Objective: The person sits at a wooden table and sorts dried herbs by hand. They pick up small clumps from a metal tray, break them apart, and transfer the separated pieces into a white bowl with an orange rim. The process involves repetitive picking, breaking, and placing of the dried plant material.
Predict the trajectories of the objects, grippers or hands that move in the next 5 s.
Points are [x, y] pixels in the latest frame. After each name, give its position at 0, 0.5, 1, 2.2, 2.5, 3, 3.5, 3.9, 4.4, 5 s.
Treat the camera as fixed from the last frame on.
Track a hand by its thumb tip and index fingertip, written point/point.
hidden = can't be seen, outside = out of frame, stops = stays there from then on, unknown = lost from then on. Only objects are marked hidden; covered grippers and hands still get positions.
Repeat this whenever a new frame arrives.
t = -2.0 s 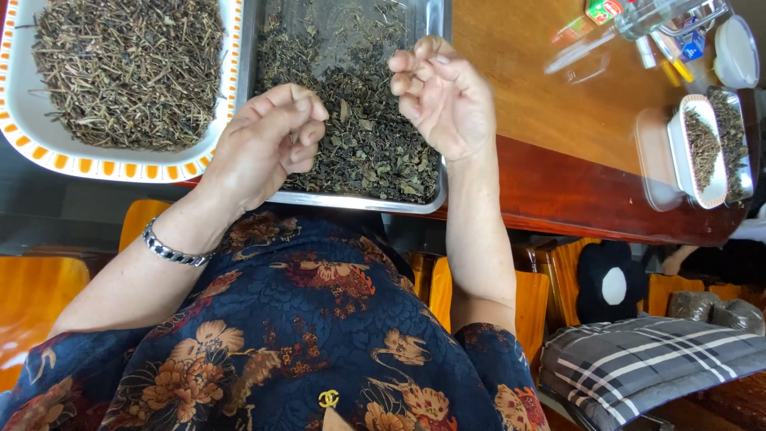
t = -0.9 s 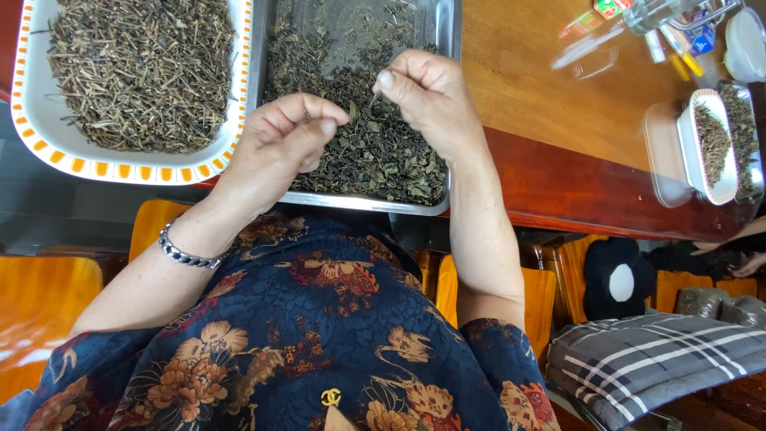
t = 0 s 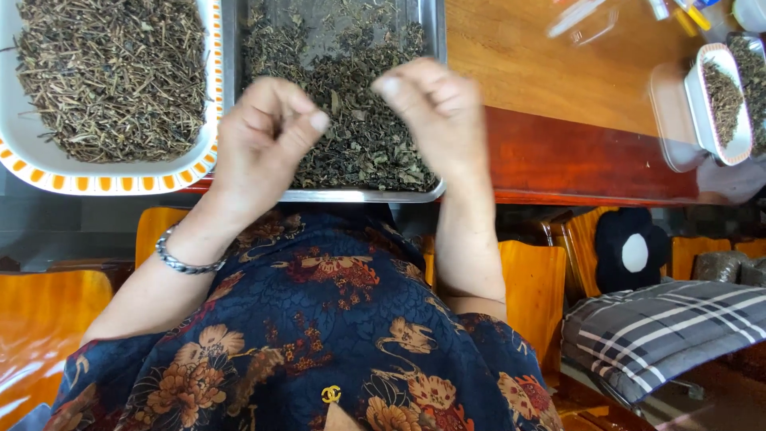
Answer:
left hand: [324, 116]/[312, 117] [282, 111]/[264, 102] [282, 104]/[283, 85] [272, 100]/[282, 80] [270, 99]/[281, 79] [271, 100]/[281, 81] [273, 105]/[286, 86] [274, 101]/[288, 85] [274, 105]/[286, 90] [279, 108]/[290, 92]
right hand: [383, 81]/[375, 86] [430, 126]/[430, 132] [416, 153]/[411, 145] [358, 19]/[372, 41] outside/[404, 3] [415, 11]/[416, 32] [397, 2]/[396, 12] [402, 27]/[390, 50] [410, 36]/[401, 41] [376, 11]/[376, 12]

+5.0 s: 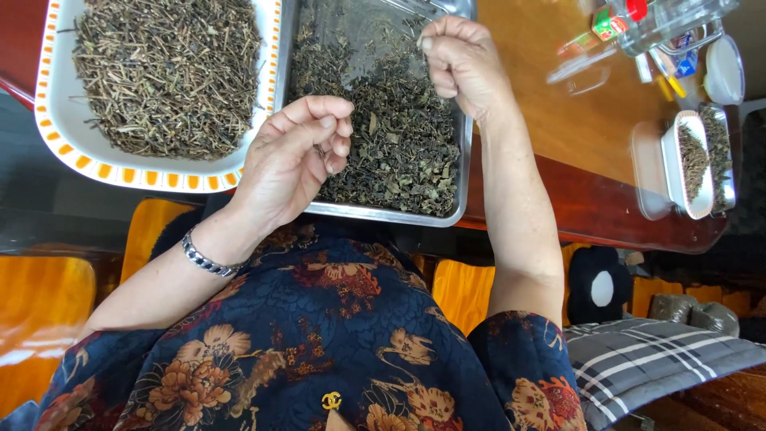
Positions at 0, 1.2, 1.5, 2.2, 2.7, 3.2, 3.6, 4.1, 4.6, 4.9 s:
left hand: [335, 122]/[349, 110] [329, 101]/[339, 137] [302, 83]/[355, 91] unknown
right hand: [422, 44]/[423, 45] [337, 155]/[342, 167] [381, 154]/[371, 117] [448, 101]/[443, 96] [422, 46]/[427, 71] [414, 40]/[400, 66] [441, 58]/[401, 70] [419, 139]/[391, 144] [463, 151]/[448, 146] [453, 160]/[448, 152]

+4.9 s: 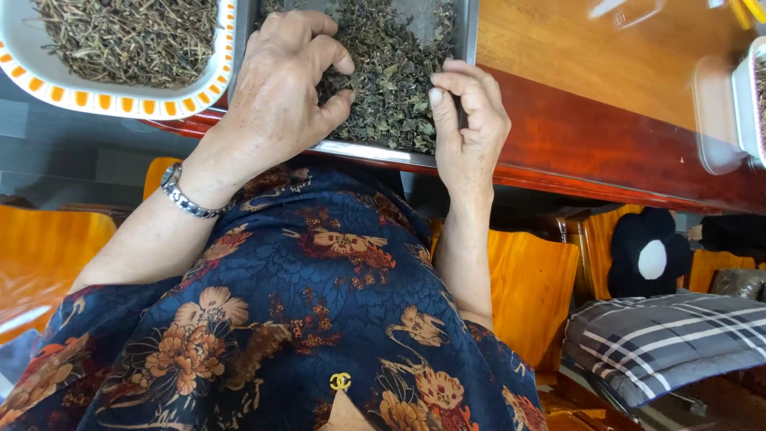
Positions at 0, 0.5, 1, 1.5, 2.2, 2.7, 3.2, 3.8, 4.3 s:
left hand: [347, 93]/[344, 64] [338, 95]/[342, 74] [335, 96]/[341, 84] [329, 64]/[335, 63] [343, 100]/[337, 80] [319, 73]/[332, 68] [335, 115]/[326, 65] [332, 114]/[330, 76] [333, 84]/[333, 69]
right hand: [434, 87]/[430, 79] [369, 102]/[360, 98] [358, 103]/[358, 93] [404, 105]/[410, 103] [402, 105]/[396, 104] [379, 105]/[379, 109] [442, 105]/[446, 113] [445, 110]/[456, 112] [420, 91]/[427, 88]

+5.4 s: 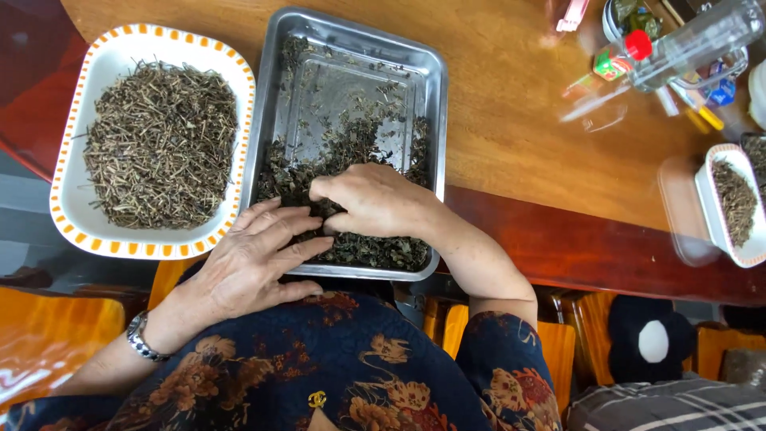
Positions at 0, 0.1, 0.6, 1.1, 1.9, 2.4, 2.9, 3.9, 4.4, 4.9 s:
metal tray of dried leaves: [348, 141] [348, 141] [348, 141] [348, 141] [348, 141] [361, 130] [353, 123] [347, 162] stops
left hand: [325, 287]/[331, 243] [324, 281]/[331, 240] [343, 263]/[342, 218] [342, 220]/[335, 179] [346, 220]/[345, 197] [336, 253]/[338, 228] [332, 253]/[341, 226] [334, 226]/[333, 206] [384, 198]/[385, 177] [333, 171]/[331, 175]
right hand: [325, 220]/[316, 207] [330, 211]/[324, 207] [340, 195]/[343, 196] [381, 128]/[384, 134] [390, 99]/[387, 107] [349, 132]/[347, 141] [173, 120]/[174, 133] [472, 172]/[472, 168] [461, 179]/[453, 183] [459, 179]/[453, 189]

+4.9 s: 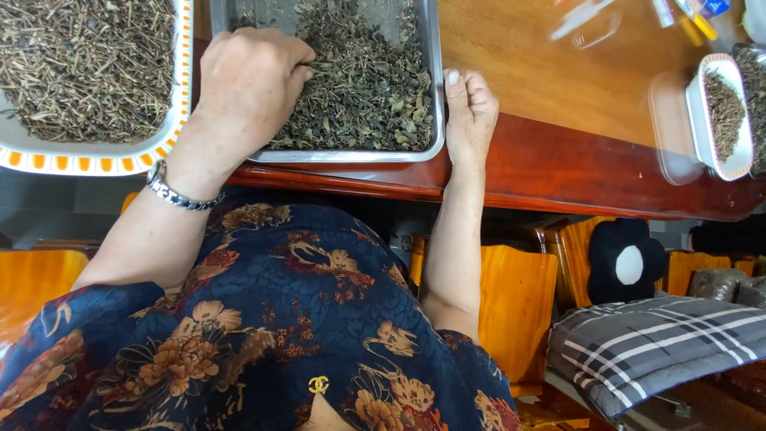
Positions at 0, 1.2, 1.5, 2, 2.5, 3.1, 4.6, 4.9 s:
white bowl with orange-patterned rim: [74, 57] [74, 57] [74, 57] [92, 9] [68, 31] stops
left hand: [306, 66]/[304, 71] [286, 68]/[299, 45] [146, 118]/[100, 71] [177, 96]/[105, 19] [197, 102]/[139, 29] [295, 69]/[274, 53] [333, 47]/[347, 40] [338, 53]/[347, 44]
right hand: [451, 73]/[444, 89] [391, 43]/[387, 50] [402, 46]/[399, 53] [408, 53]/[403, 55] [398, 56]/[393, 60] [372, 4]/[364, 5] [358, 99]/[362, 92] [362, 73]/[369, 75]

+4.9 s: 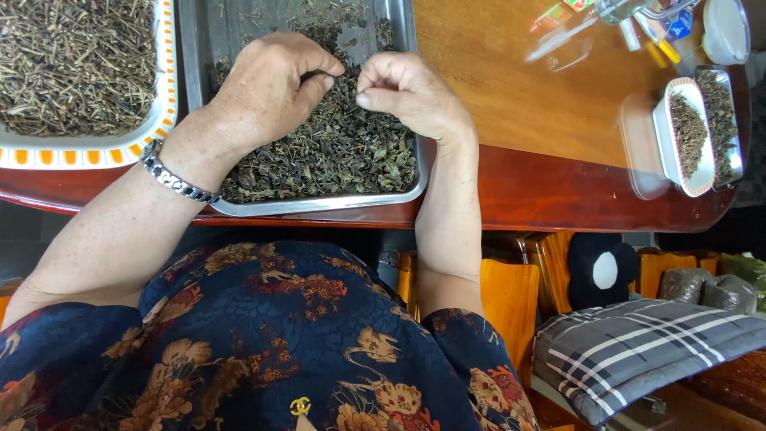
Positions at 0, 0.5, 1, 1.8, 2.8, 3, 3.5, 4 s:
left hand: [333, 78]/[342, 70] [363, 92]/[357, 83] [331, 74]/[332, 72] [340, 98]/[344, 93] [320, 105]/[320, 115] [317, 96]/[320, 104] [360, 116]/[345, 107] [347, 84]/[331, 102]
right hand: [357, 97]/[364, 100] [360, 90]/[363, 95] [378, 54]/[377, 55] [364, 95]/[366, 95] [361, 138]/[357, 133] [363, 131]/[356, 125] [352, 111]/[354, 110] [341, 104]/[352, 93]

